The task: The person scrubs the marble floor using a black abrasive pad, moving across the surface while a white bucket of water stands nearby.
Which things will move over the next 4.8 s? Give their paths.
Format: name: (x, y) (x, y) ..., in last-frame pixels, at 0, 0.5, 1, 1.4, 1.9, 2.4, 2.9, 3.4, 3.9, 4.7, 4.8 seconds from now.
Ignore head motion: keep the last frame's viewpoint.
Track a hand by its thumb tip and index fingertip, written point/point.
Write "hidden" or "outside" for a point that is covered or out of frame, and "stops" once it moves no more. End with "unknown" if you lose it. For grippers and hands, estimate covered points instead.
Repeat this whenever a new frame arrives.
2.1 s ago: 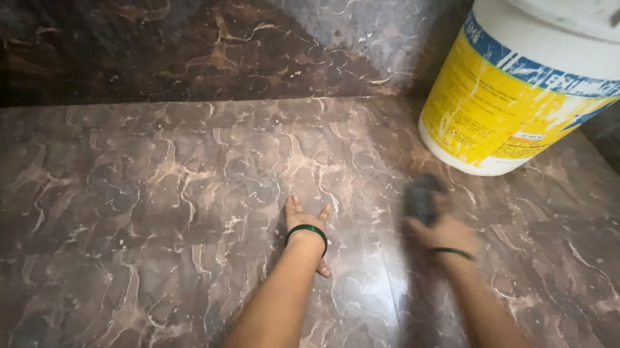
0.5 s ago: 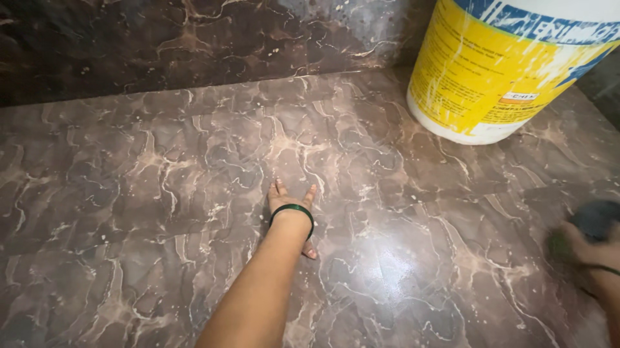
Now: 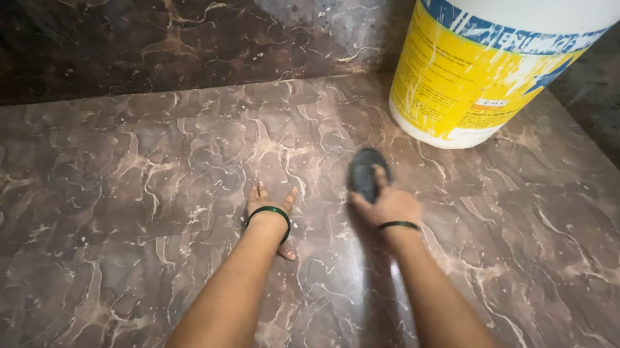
black scrub brush with green bristles: (369, 177) (607, 241) (408, 191) (587, 222) (548, 223) (494, 190) (594, 240) (390, 197) (580, 287) (281, 170) (306, 159)
left hand: (283, 260)/(293, 186) (289, 268)/(292, 187) (391, 256)/(381, 181) (397, 259)/(381, 182) (393, 260)/(377, 183) (396, 263)/(377, 184) (390, 256)/(378, 186) (330, 265)/(310, 197) (309, 269)/(312, 209) (283, 246)/(263, 183) (284, 246)/(266, 176)
right hand: (353, 199)/(381, 166) (559, 243)/(618, 235) (392, 214)/(418, 182) (558, 235)/(604, 228) (514, 236)/(550, 235) (473, 209)/(507, 193) (558, 248)/(618, 241) (375, 220)/(404, 185) (541, 296)/(607, 291) (268, 194)/(288, 159) (293, 184)/(317, 149)

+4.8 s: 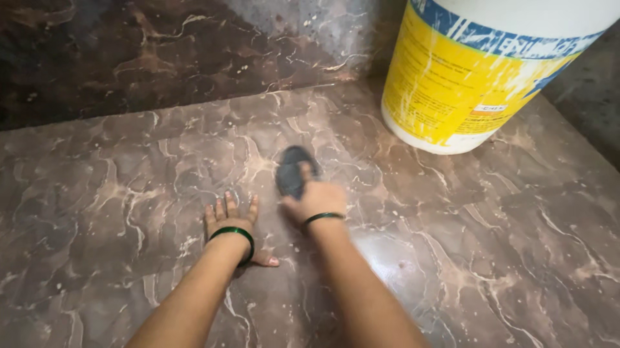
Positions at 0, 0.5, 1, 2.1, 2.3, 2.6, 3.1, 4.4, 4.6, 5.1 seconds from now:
black scrub brush with green bristles: (295, 173) (391, 176) (277, 223) (317, 218) (379, 250) (211, 208) (381, 244) (260, 213) (158, 204) (429, 274)
left hand: (277, 270)/(254, 193) (280, 270)/(258, 197) (271, 223)/(252, 201) (329, 249)/(321, 208) (385, 287)/(394, 240) (230, 232)/(220, 191) (384, 245)/(369, 223) (265, 243)/(266, 204) (183, 225)/(170, 184) (416, 282)/(431, 256)
right hand: (284, 201)/(307, 161) (374, 200)/(404, 167) (260, 263)/(285, 205) (420, 315)/(460, 273) stops

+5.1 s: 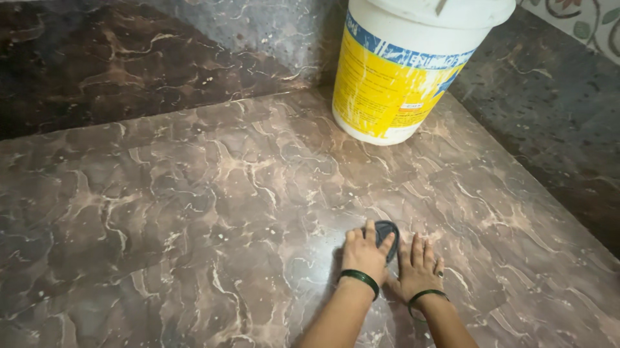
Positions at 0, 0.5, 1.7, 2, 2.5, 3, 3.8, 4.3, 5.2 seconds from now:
black scrub brush with green bristles: (382, 243) (158, 200) (204, 183) (359, 194) (292, 165) (297, 189) (161, 198) (360, 186) (339, 183)
left hand: (373, 251)/(381, 229) (189, 207)/(164, 186) (230, 196)/(212, 169) (362, 200)/(349, 183) (306, 176)/(292, 158) (305, 199)/(285, 176) (190, 201)/(164, 177) (365, 205)/(360, 177) (343, 197)/(342, 174)
right hand: (376, 273)/(402, 236) (375, 269)/(405, 237) (373, 272)/(406, 239) (374, 279)/(404, 243) (369, 273)/(402, 239) (367, 276)/(396, 219) (368, 274)/(397, 208) stops

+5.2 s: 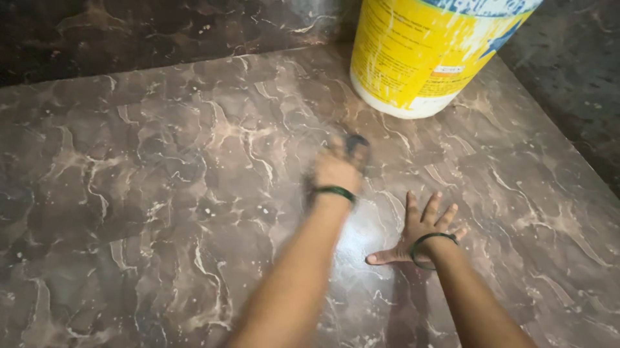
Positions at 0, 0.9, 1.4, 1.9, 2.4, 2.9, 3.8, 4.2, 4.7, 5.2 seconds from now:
black scrub brush with green bristles: (351, 156) (213, 120) (335, 143) outside (407, 236) (403, 226) outside (444, 153) outside (490, 177)
left hand: (353, 171)/(356, 145) (227, 113)/(205, 118) (342, 164)/(339, 133) (44, 208)/outside (403, 252)/(414, 228) (402, 264)/(415, 211) (429, 267)/(452, 195) (425, 266)/(433, 197) (426, 269)/(447, 195) (427, 271)/(445, 197)
right hand: (370, 265)/(413, 193) (367, 264)/(412, 196) (371, 262)/(414, 193) (382, 256)/(418, 193) (427, 272)/(457, 214) (461, 278)/(481, 220) (600, 247)/outside (430, 174)/(450, 151) outside (472, 191)/(493, 178)

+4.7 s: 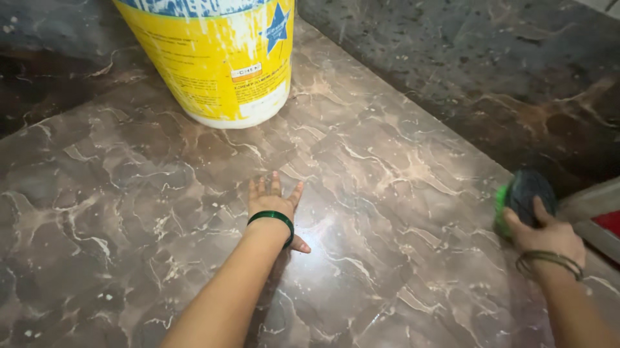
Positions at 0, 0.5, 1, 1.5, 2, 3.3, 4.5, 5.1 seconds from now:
black scrub brush with green bristles: (528, 202) (328, 148) (434, 125) (511, 178) (481, 139) (435, 122) (420, 128) (414, 118)
left hand: (304, 259)/(301, 180) (305, 260)/(301, 182) (312, 255)/(306, 181) (327, 240)/(322, 174) (354, 176)/(355, 130) (356, 197)/(355, 135) (351, 197)/(356, 133) (364, 177)/(356, 120)
right hand: (494, 210)/(532, 198) (316, 168)/(334, 147) (411, 133)/(435, 118) (494, 191)/(516, 170) (467, 161)/(479, 132) (425, 143)/(430, 114) (406, 143)/(418, 117) (401, 134)/(417, 113)

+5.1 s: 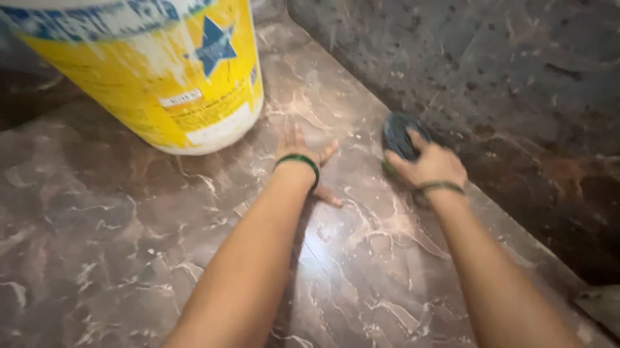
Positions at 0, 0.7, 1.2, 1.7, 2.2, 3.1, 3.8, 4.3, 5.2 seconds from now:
black scrub brush with green bristles: (405, 141) (395, 121) (380, 134) (376, 135) (380, 149) (402, 139) (401, 135) (433, 161) (443, 177)
left hand: (334, 213)/(336, 138) (324, 200)/(334, 120) (329, 198)/(329, 116) (330, 197)/(332, 116) (328, 189)/(332, 112) (324, 193)/(332, 113) stops
right hand: (386, 162)/(411, 134) (372, 144)/(400, 118) (358, 153)/(387, 130) (355, 154)/(386, 133) (357, 167)/(388, 144) (388, 161)/(406, 128) (387, 155)/(405, 126) (417, 183)/(434, 150) (425, 198)/(442, 164)

